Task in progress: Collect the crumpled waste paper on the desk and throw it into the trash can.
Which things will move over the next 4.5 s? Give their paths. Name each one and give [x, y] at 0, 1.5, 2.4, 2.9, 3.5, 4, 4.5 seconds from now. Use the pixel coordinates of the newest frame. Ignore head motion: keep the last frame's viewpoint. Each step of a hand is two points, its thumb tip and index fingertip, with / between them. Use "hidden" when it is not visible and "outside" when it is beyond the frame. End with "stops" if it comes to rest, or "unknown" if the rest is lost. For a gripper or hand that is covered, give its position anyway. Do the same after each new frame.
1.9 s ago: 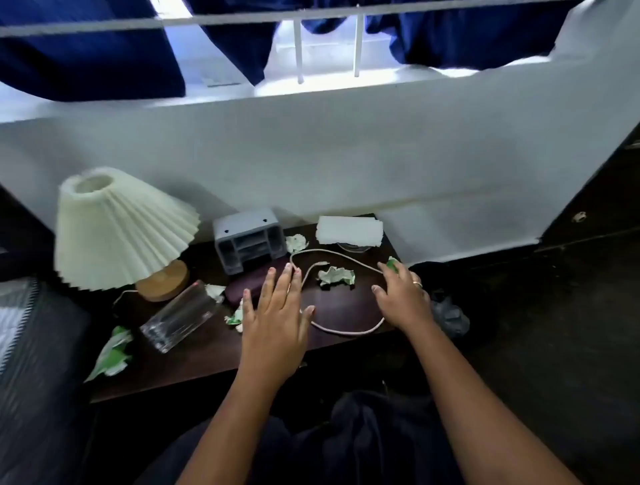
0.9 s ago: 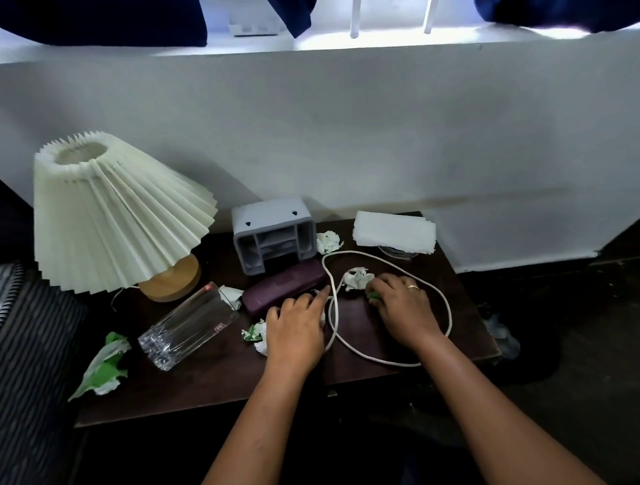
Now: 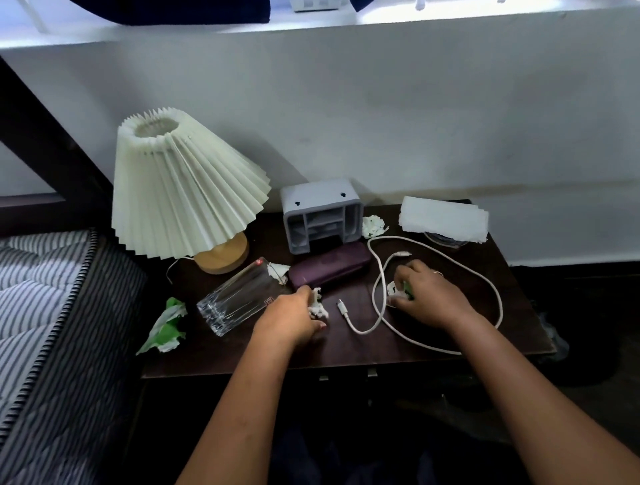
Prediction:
green and white crumpled paper: [399, 291] hidden hidden hidden hidden [376, 285] hidden
large green crumpled paper: [165, 328] [165, 328] [176, 316] [189, 327] hidden hidden hidden
small white paper scrap: [279, 271] [279, 271] [279, 271] [275, 267] [288, 238] hidden hidden
left hand: [324, 321]/[310, 302] [311, 275]/[306, 288] [162, 330]/[159, 296] [181, 305]/[174, 318] [156, 312]/[164, 305] [273, 251]/[287, 295] [360, 270]/[379, 299]
right hand: [386, 300]/[400, 292] [371, 231]/[367, 221] [297, 254]/[285, 256] [275, 264]/[265, 257] [285, 234]/[288, 236] [356, 268]/[366, 264] [440, 243]/[430, 299]

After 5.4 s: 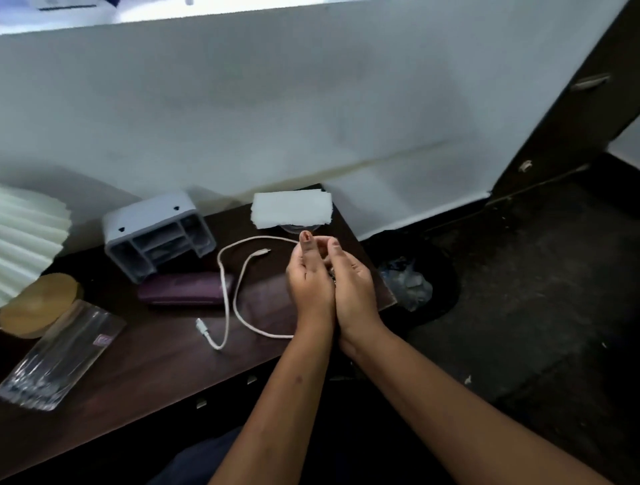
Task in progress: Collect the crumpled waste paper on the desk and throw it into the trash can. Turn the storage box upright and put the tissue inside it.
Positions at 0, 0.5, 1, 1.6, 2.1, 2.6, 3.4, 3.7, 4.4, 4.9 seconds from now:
green and white crumpled paper: hidden [438, 253] [432, 267] hidden hidden hidden hidden hidden hidden hidden
grey storage box: [158, 236] [158, 236] [158, 236] [158, 236] [158, 236] [158, 226] [181, 219] [180, 218] [165, 214] [153, 210]
folded white tissues: [291, 208] [291, 208] [291, 208] [291, 208] [291, 208] [291, 208] [291, 208] [291, 208] [290, 204] [250, 182]
left hand: [304, 233]/[331, 242] [432, 250]/[436, 239] [418, 265]/[428, 258] [412, 261]/[410, 253] [239, 234]/[243, 219] [120, 256]/[96, 247] [147, 241]/[131, 220] [157, 241]/[142, 219] [154, 238]/[145, 212] [161, 232]/[154, 207]
right hand: [328, 241]/[311, 265] [460, 233]/[434, 239] [458, 261]/[427, 255] [459, 245]/[433, 256] [276, 217]/[272, 211] [194, 242]/[196, 218] [215, 202]/[221, 198] [216, 206]/[223, 195] [278, 234]/[277, 200] [254, 180]/[255, 179]

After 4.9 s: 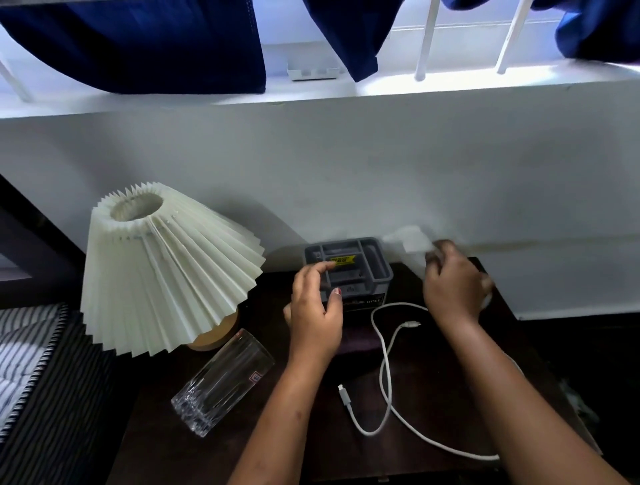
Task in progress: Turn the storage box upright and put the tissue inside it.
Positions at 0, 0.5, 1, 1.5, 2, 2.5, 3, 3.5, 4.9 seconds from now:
folded white tissues: [425, 252] [349, 264] [346, 271] [356, 240] [338, 264] [332, 220] [330, 204] [339, 213] [344, 221]
left hand: [338, 288]/[339, 263] [337, 271]/[328, 254] [327, 269]/[317, 248] [340, 273]/[337, 242] [326, 270]/[318, 251] [339, 268]/[327, 239] [329, 259]/[314, 208] [329, 266]/[335, 242] [341, 282]/[334, 243]
right hand: [434, 253]/[432, 250] [356, 251]/[361, 238] [354, 260]/[393, 216] [371, 256]/[349, 225] [352, 250]/[350, 224] [368, 259]/[338, 225] [361, 256]/[334, 214] [361, 255]/[342, 230] [359, 254]/[344, 239]

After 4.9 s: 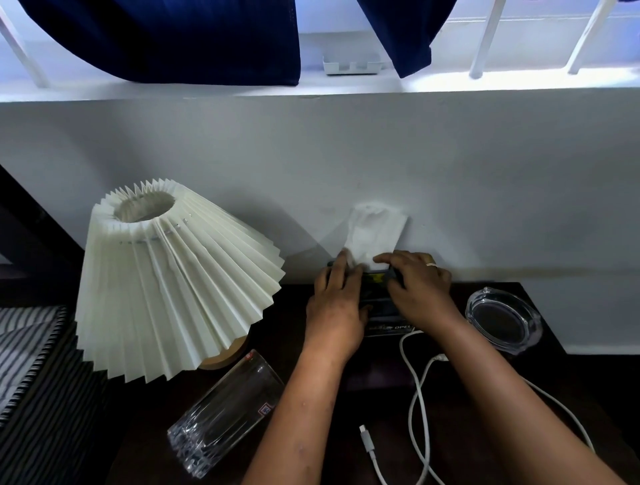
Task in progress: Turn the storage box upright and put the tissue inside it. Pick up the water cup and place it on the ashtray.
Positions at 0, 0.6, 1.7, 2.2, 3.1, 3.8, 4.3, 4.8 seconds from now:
clear drinking glass: [225, 413] [225, 413] [225, 413] [232, 409] [310, 378] [548, 287] [525, 296] [518, 299]
left hand: [368, 303]/[362, 258] [367, 305]/[361, 254] [377, 334]/[355, 268] [223, 461]/[181, 383] [341, 424]/[290, 369] [500, 391]/[500, 319] [494, 374]/[498, 318] [510, 356]/[490, 306]
right hand: [389, 273]/[372, 254] [394, 275]/[376, 244] [389, 296]/[375, 271] [265, 453]/[269, 395] [306, 393]/[307, 361] [510, 307]/[556, 275] [496, 311]/[529, 290] [479, 342]/[513, 303]

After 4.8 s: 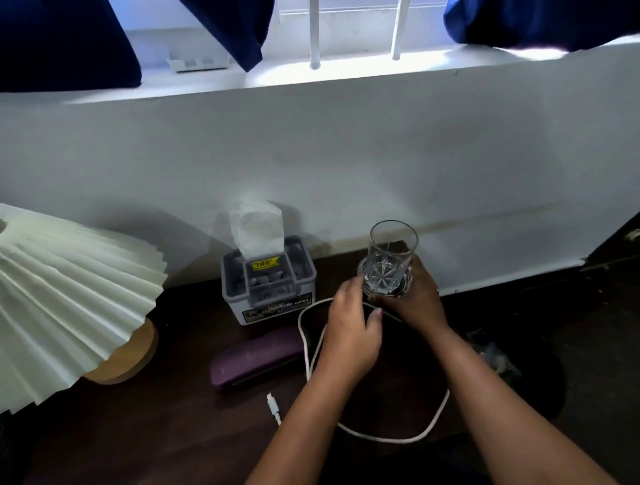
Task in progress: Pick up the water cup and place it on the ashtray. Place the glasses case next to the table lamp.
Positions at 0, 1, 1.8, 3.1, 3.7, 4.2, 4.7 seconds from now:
clear drinking glass: [389, 257] [390, 239] stops
round glass ashtray: [384, 278] [386, 261] stops
purple glasses case: [256, 358] [256, 358] [267, 360] [190, 360] [182, 328] stops
left hand: [378, 306]/[363, 268] [383, 292]/[368, 254] [253, 387]/[246, 338] [186, 388]/[192, 383] [189, 371]/[182, 334] [185, 370]/[180, 335] [184, 368]/[175, 334]
right hand: [364, 299]/[391, 260] [375, 275]/[409, 243] [297, 386]/[272, 362] [197, 415]/[194, 363] [211, 395]/[196, 342] [282, 307]/[275, 274] [272, 324]/[270, 276]

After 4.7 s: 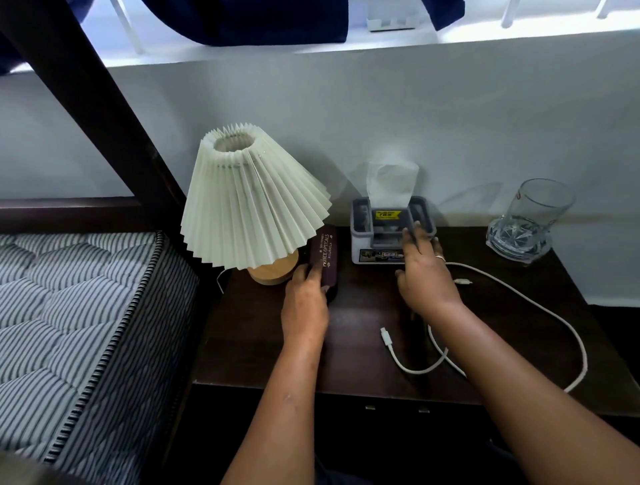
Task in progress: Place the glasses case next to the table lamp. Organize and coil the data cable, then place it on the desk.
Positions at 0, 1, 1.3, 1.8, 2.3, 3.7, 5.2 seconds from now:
white data cable: [485, 330] [485, 330] [488, 329] [513, 354] [553, 455] [345, 310] [366, 329]
left hand: [324, 286]/[320, 258] [341, 296]/[351, 282] [392, 369]/[396, 342] [406, 377]/[416, 406] [362, 342]/[467, 358] [306, 258]/[328, 241] [330, 293]/[338, 312]
right hand: [402, 269]/[406, 226] [390, 284]/[388, 252] [419, 402]/[416, 364] [432, 359]/[434, 350] outside/[461, 467] [342, 336]/[348, 344] [362, 336]/[374, 333]

